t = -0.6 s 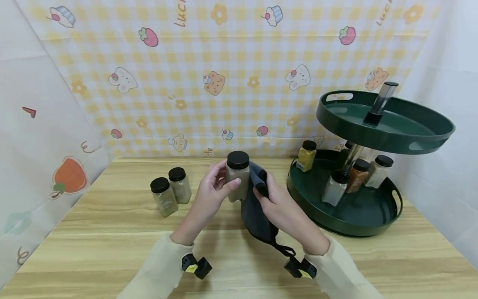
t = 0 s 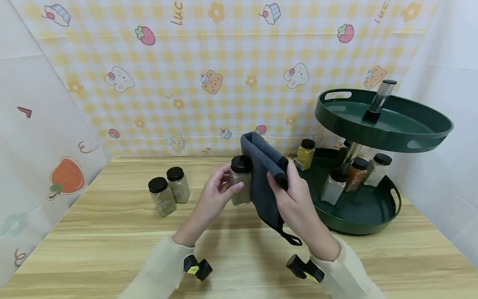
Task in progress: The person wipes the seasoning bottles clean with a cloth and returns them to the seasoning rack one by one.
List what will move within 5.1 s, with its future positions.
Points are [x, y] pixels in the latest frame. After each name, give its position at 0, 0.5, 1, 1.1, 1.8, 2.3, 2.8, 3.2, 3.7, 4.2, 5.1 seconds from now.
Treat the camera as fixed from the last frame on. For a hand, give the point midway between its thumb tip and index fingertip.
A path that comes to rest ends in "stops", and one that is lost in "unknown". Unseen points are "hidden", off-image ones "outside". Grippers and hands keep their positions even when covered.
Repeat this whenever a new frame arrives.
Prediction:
black-capped seasoning bottle with gray-beige powder: [240, 179] [236, 175] [239, 179] [241, 180] [237, 176] [238, 177] [230, 173] [225, 174] [230, 175] [233, 175] [239, 180]
dark gray cleaning cloth: [265, 180] [257, 203] [263, 182] [264, 182] [259, 202] [260, 187] [253, 202] [250, 201] [256, 186] [255, 187] [260, 184]
left hand: [238, 175] [233, 170] [237, 175] [238, 175] [233, 171] [233, 170] [222, 162] [214, 162] [230, 170] [231, 170] [237, 176]
right hand: [266, 167] [252, 181] [264, 169] [264, 170] [254, 179] [260, 172] [250, 180] [246, 181] [255, 174] [251, 182] [259, 173]

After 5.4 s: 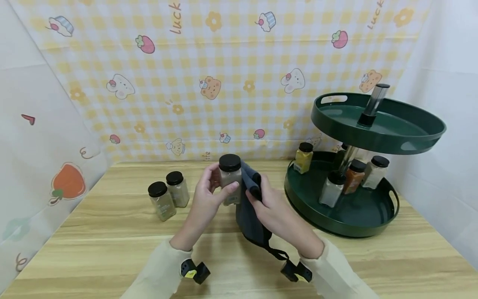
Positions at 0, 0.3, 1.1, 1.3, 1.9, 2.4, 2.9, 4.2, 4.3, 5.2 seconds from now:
dark gray cleaning cloth: [252, 206] [252, 212] [253, 202] [251, 212] [257, 190] [259, 205] [253, 204] [256, 205] [256, 194] [256, 211]
right hand: [246, 187] [247, 187] [250, 183] [249, 186] [256, 177] [253, 182] [251, 183] [252, 181] [256, 176] [250, 187]

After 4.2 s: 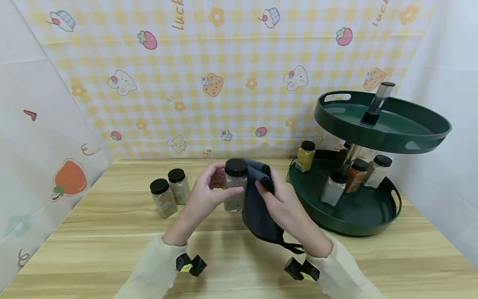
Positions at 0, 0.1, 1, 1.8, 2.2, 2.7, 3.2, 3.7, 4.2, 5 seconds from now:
black-capped seasoning bottle with gray-beige powder: [235, 184] [235, 185] [234, 183] [233, 182] [226, 173] [231, 174] [235, 180] stops
dark gray cleaning cloth: [258, 203] [258, 192] [259, 209] [257, 211] [262, 201] [264, 187] [268, 179] [268, 174] [266, 190] [268, 181]
left hand: [234, 178] [235, 179] [233, 178] [231, 176] [217, 165] [220, 168] [231, 177] [233, 178] stops
right hand: [255, 179] [258, 174] [253, 185] [251, 191] [263, 176] [268, 164] [269, 170] stops

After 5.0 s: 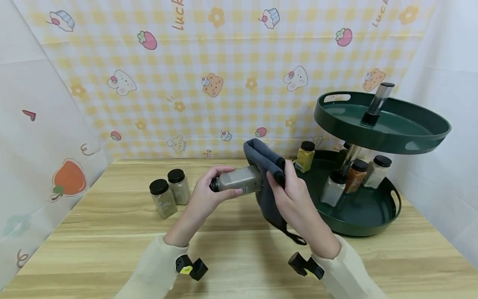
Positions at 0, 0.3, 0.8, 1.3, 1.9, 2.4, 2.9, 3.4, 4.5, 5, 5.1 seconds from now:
dark gray cleaning cloth: [268, 182] [266, 192] [271, 183] [267, 191] [269, 188] [269, 188] [270, 189] [267, 192] [268, 190] [268, 192] [267, 197]

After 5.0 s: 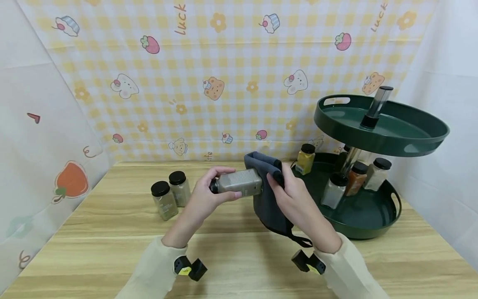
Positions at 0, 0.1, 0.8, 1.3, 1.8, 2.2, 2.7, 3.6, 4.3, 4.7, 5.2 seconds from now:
black-capped seasoning bottle with gray-beige powder: [238, 183] [237, 183] [237, 184] [237, 182] [238, 184] [238, 184] [237, 185] [236, 185] [233, 184] [225, 184] [221, 184]
dark gray cleaning cloth: [268, 194] [267, 199] [271, 191] [268, 199] [272, 191] [268, 201] [271, 193] [272, 193] [273, 195] [275, 190] [277, 188]
left hand: [234, 182] [234, 182] [234, 183] [234, 182] [235, 184] [235, 183] [235, 184] [233, 183] [230, 180] [223, 180] [222, 179]
right hand: [267, 175] [266, 175] [272, 176] [266, 177] [273, 176] [265, 176] [272, 177] [274, 173] [276, 173] [279, 170] [277, 169]

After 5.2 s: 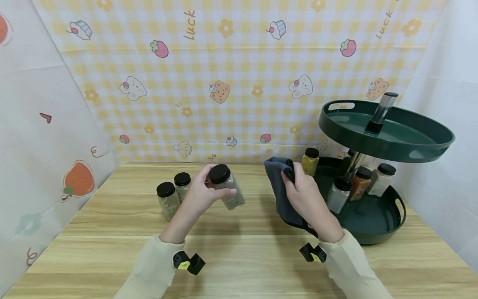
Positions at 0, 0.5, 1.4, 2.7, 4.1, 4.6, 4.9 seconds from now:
black-capped seasoning bottle with gray-beige powder: [226, 186] [224, 185] [228, 191] [236, 195] [316, 181] [324, 187] [325, 191]
dark gray cleaning cloth: [282, 191] [257, 220] [258, 236] [256, 229] stops
green two-tier rotating seasoning rack: [362, 214] [362, 214] [362, 214] [366, 210] [371, 204] stops
left hand: [227, 181] [227, 179] [232, 185] [241, 189] [322, 175] [329, 182] [329, 189]
right hand: [281, 172] [237, 234] [251, 220] [320, 221] [335, 227] [355, 236] [362, 236]

